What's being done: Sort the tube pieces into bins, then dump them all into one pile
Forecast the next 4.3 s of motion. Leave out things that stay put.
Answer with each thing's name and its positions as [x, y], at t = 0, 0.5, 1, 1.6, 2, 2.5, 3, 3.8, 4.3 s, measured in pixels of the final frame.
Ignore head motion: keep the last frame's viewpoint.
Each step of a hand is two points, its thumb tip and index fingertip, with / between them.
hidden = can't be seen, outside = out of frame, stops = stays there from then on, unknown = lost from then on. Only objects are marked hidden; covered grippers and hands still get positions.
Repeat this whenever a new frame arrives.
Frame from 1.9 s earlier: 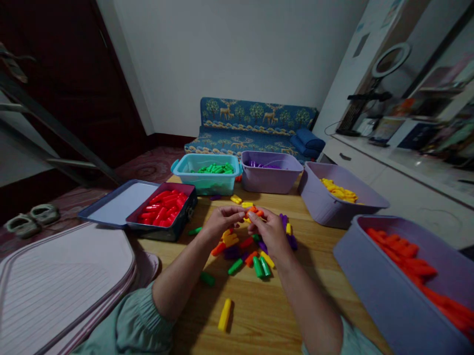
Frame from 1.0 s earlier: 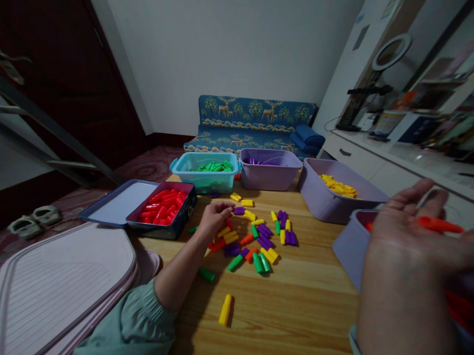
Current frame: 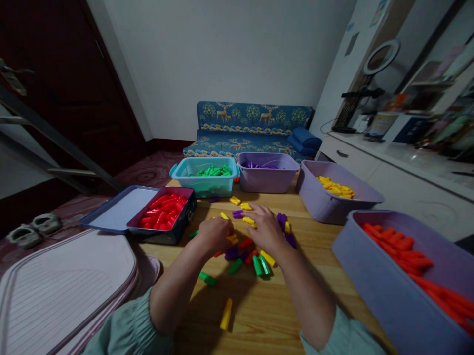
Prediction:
bunch of yellow tube pieces: [233, 238] [234, 239] [236, 221] [234, 228] [235, 230] [239, 213] [244, 210] [251, 214] [261, 214]
left hand: [227, 242]/[234, 236] [230, 245]/[233, 235] [231, 227]/[235, 219] [228, 234]/[232, 229] [229, 236]/[232, 233] [242, 218]/[237, 220] [247, 215]/[243, 219] [250, 219]/[247, 219] [260, 218]/[257, 214]
right hand: [251, 225]/[244, 214] [249, 229]/[247, 226] [254, 220]/[248, 213] [249, 232]/[238, 225] [246, 229]/[241, 225] [244, 211]/[241, 214] [242, 210]/[243, 214] [243, 212]/[243, 214] [252, 210]/[251, 211]

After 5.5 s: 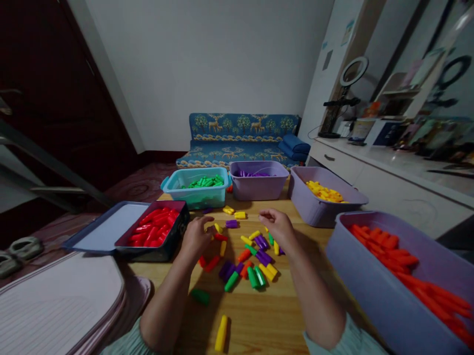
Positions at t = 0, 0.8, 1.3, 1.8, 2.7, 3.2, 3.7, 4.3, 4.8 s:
bunch of yellow tube pieces: [218, 228] [217, 232] [214, 224] [218, 222] [225, 217] [239, 218] [243, 220] [246, 222] [304, 197]
left hand: [214, 227]/[216, 219] [219, 238]/[223, 230] [218, 220]/[219, 218] unknown
right hand: [260, 217]/[259, 214] [250, 241]/[242, 234] [246, 242]/[241, 235] [234, 227]/[233, 218] [240, 219]/[239, 218] [238, 222]/[235, 226] [239, 226]/[235, 225] [241, 226]/[242, 220] [299, 195]/[303, 190]

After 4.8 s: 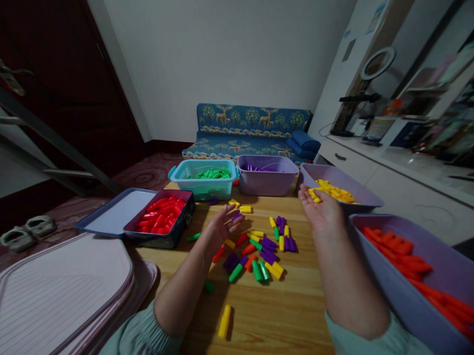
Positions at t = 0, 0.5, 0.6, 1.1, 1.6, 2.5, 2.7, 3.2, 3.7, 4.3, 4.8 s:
bunch of yellow tube pieces: [315, 195] [332, 188] [331, 188] hidden hidden hidden hidden hidden hidden hidden hidden
bunch of yellow tube pieces: [245, 209] [245, 209] [245, 209] [245, 209] [251, 208] [239, 222] [239, 223] [231, 228] [234, 226] [232, 216] [235, 216]
left hand: [227, 206]/[236, 206] [228, 211]/[232, 208] [229, 212]/[233, 209] [233, 214]/[233, 209] [255, 216]/[255, 206] [238, 231]/[247, 224] [236, 227]/[244, 222] [229, 236]/[236, 227] [235, 228]/[236, 231] [234, 214]/[233, 212] [239, 220]/[236, 215]
right hand: [310, 193]/[314, 188] [330, 184]/[335, 180] [331, 184]/[337, 180] [323, 183]/[325, 179] [267, 220]/[264, 214] [266, 224]/[262, 218] [252, 232]/[246, 221] [256, 240]/[250, 229] [252, 236]/[249, 231] [250, 237]/[244, 231] [256, 239]/[247, 235]

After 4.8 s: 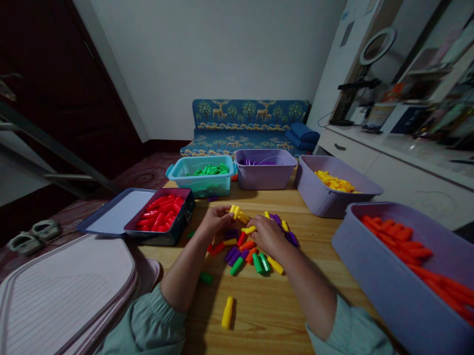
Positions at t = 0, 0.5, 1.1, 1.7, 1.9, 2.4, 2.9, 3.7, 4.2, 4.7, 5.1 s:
bunch of yellow tube pieces: [235, 211] [239, 214] [243, 212] [252, 209] [251, 209] [248, 208] [239, 209] [248, 207] [294, 183] [328, 168] [336, 172]
left hand: [238, 214]/[235, 210] [242, 219]/[235, 213] [246, 225]/[239, 225] [225, 247]/[231, 244] [233, 238]/[233, 238] [246, 207]/[246, 214] [246, 209]/[241, 213] [248, 205]/[249, 223] [240, 214]/[241, 210] [245, 223]/[250, 213] [243, 224]/[251, 217]
right hand: [256, 233]/[248, 229] [249, 224]/[246, 216] [245, 217]/[240, 209] [252, 212]/[251, 211] [252, 212]/[250, 211] [247, 214]/[243, 209] [247, 223]/[243, 218] [245, 214]/[247, 201] [293, 183]/[295, 184] [330, 167]/[331, 163] [342, 169]/[340, 163]

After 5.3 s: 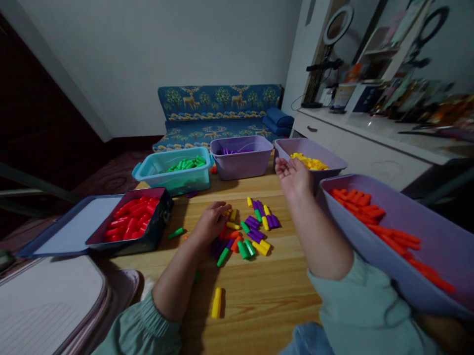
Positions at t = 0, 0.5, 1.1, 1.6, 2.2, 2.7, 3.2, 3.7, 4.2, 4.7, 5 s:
bunch of purple tube pieces: hidden [219, 219] [212, 220] [221, 236] [221, 210] [222, 189] hidden hidden hidden hidden hidden
bunch of purple tube pieces: [253, 223] [250, 222] [256, 219] [247, 231] [236, 209] [238, 185] [240, 148] hidden hidden hidden hidden
bunch of yellow tube pieces: hidden [228, 212] [228, 212] [228, 212] [228, 212] [228, 212] [228, 212] [228, 212] [233, 215] [230, 226] [230, 225]
left hand: [227, 215]/[232, 207] [217, 221]/[223, 215] [216, 229]/[221, 224] [218, 249]/[223, 243] [229, 209]/[228, 209] [228, 180]/[230, 175] unknown
right hand: [290, 156]/[287, 158] [252, 226]/[246, 220] [252, 229]/[255, 223] [247, 243]/[246, 233] [232, 216]/[230, 209] [230, 187]/[231, 182] [239, 157]/[242, 147] [255, 207]/[247, 197] [242, 215]/[233, 211] [239, 221]/[229, 215] [238, 221]/[229, 215]

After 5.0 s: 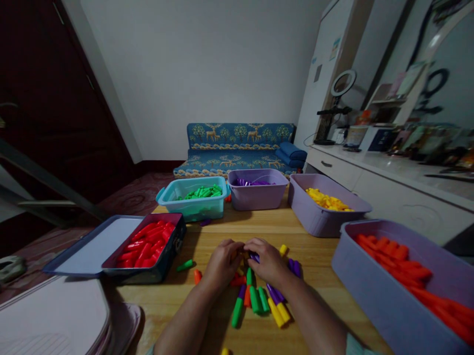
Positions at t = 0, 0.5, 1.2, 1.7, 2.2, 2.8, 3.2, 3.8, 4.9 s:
bunch of yellow tube pieces: [242, 263] [242, 262] [242, 262] [243, 256] [241, 259] [237, 257] [234, 259] [241, 254] [244, 243]
left hand: [238, 257]/[247, 249] [239, 257]/[248, 249] [239, 256]/[247, 249] [240, 256]/[246, 248] [240, 255]/[245, 249] [232, 261]/[242, 252] [225, 259]/[235, 250] [236, 255]/[235, 255] [245, 248]/[241, 250]
right hand: [251, 259]/[241, 251] [251, 258]/[241, 252] [252, 258]/[242, 253] [253, 257]/[245, 250] [268, 257]/[264, 254] [253, 260]/[241, 254] [246, 265]/[237, 252] [250, 255]/[245, 252] [242, 244]/[244, 245]

